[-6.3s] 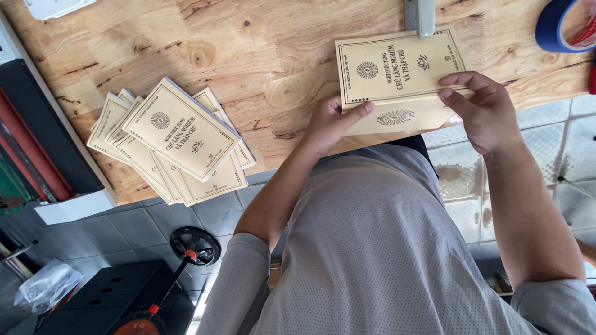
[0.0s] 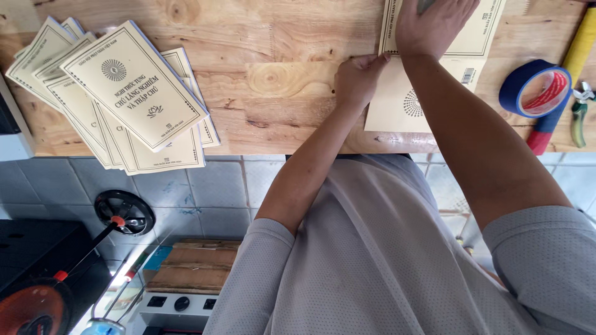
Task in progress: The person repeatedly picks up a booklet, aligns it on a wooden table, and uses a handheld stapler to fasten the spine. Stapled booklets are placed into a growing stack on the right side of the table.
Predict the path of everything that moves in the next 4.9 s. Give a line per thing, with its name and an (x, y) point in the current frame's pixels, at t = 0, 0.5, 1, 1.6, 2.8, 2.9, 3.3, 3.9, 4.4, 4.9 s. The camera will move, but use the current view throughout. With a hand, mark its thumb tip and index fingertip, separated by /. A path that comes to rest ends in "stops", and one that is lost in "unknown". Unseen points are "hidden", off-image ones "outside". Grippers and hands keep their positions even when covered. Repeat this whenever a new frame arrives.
cream booklet: (436, 61) (440, 74) (416, 73) (377, 94) outside outside outside hidden hidden hidden
cream booklet: (134, 86) (134, 86) (134, 86) (134, 86) (134, 86) (134, 86) (134, 86) (134, 86) (140, 84) (170, 92)
left hand: (389, 54)/(384, 61) (390, 67)/(387, 75) (383, 65)/(379, 73) (371, 116)/(365, 112) (310, 87)/(321, 88) (295, 93)/(305, 91) (250, 107)/(256, 103) (159, 115)/(154, 111) (99, 77)/(64, 50) (138, 104)/(102, 73)

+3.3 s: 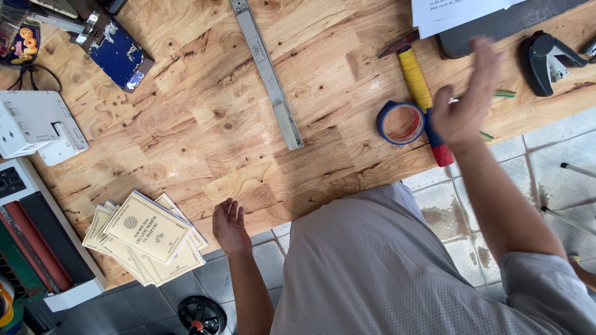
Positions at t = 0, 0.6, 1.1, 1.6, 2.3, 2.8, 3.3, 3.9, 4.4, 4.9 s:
cream booklet: (148, 227) (148, 227) (149, 220) (164, 219) (203, 202) (242, 187) (240, 185) (288, 179) (294, 156) (289, 143)
left hand: (217, 208)/(224, 203) (167, 235)/(166, 232) (128, 224)/(106, 217) (144, 235)/(121, 225) (202, 235)/(205, 229) (221, 208)/(234, 201) (233, 216)/(242, 208) (268, 204)/(276, 197) (277, 169)/(282, 167) (272, 154)/(275, 158)
right hand: (454, 85)/(481, 46) (285, 177)/(267, 171) (223, 222)/(223, 216) (212, 230)/(217, 231) (252, 208)/(246, 181) (276, 191)/(275, 186) (275, 207)/(275, 199) (329, 188)/(328, 189) (330, 151)/(332, 155) (323, 136)/(335, 135)

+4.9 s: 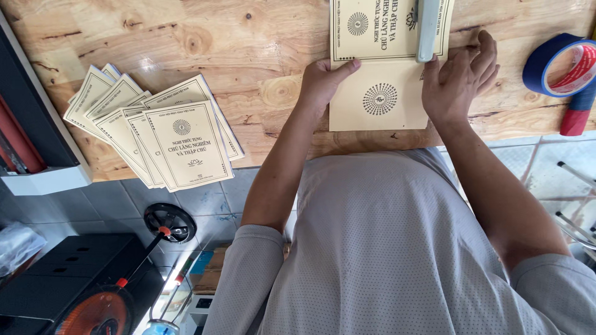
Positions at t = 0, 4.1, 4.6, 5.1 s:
cream booklet: (386, 56) (455, 60) (465, 56) (455, 52)
left hand: (359, 64)/(355, 72) (401, 51)/(399, 57) (404, 52)/(402, 58) (399, 51)/(398, 56)

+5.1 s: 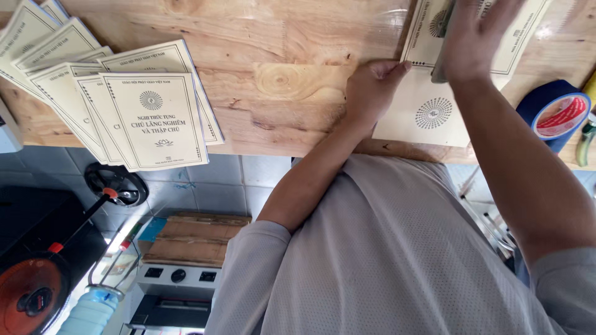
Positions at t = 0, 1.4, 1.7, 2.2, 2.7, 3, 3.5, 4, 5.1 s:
cream booklet: (452, 70) hidden outside outside hidden hidden hidden hidden hidden
cream booklet: (155, 121) (155, 121) (155, 121) (155, 121) (166, 113) (185, 118) (313, 138) (361, 112) (368, 107)
left hand: (409, 65)/(405, 68) (347, 126)/(349, 122) (242, 134)/(245, 130) (127, 125)/(115, 123) (128, 105)/(103, 99) (167, 101)/(141, 103) (279, 164)/(278, 138) (341, 128)/(336, 108) (289, 111)/(311, 87)

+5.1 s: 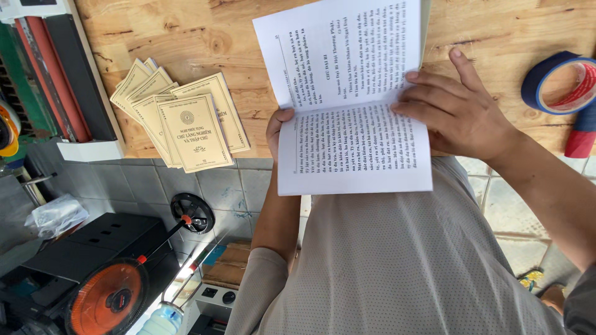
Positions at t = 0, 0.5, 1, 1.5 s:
cream booklet: (349, 100) (369, 74) (392, 105) (382, 131)
left hand: (287, 112)/(306, 93) (297, 111)/(304, 93) (352, 134)/(355, 127) (349, 150)/(350, 149)
right hand: (410, 122)/(402, 107) (412, 124)/(419, 92) (422, 143)/(426, 118) (413, 162)/(411, 150)

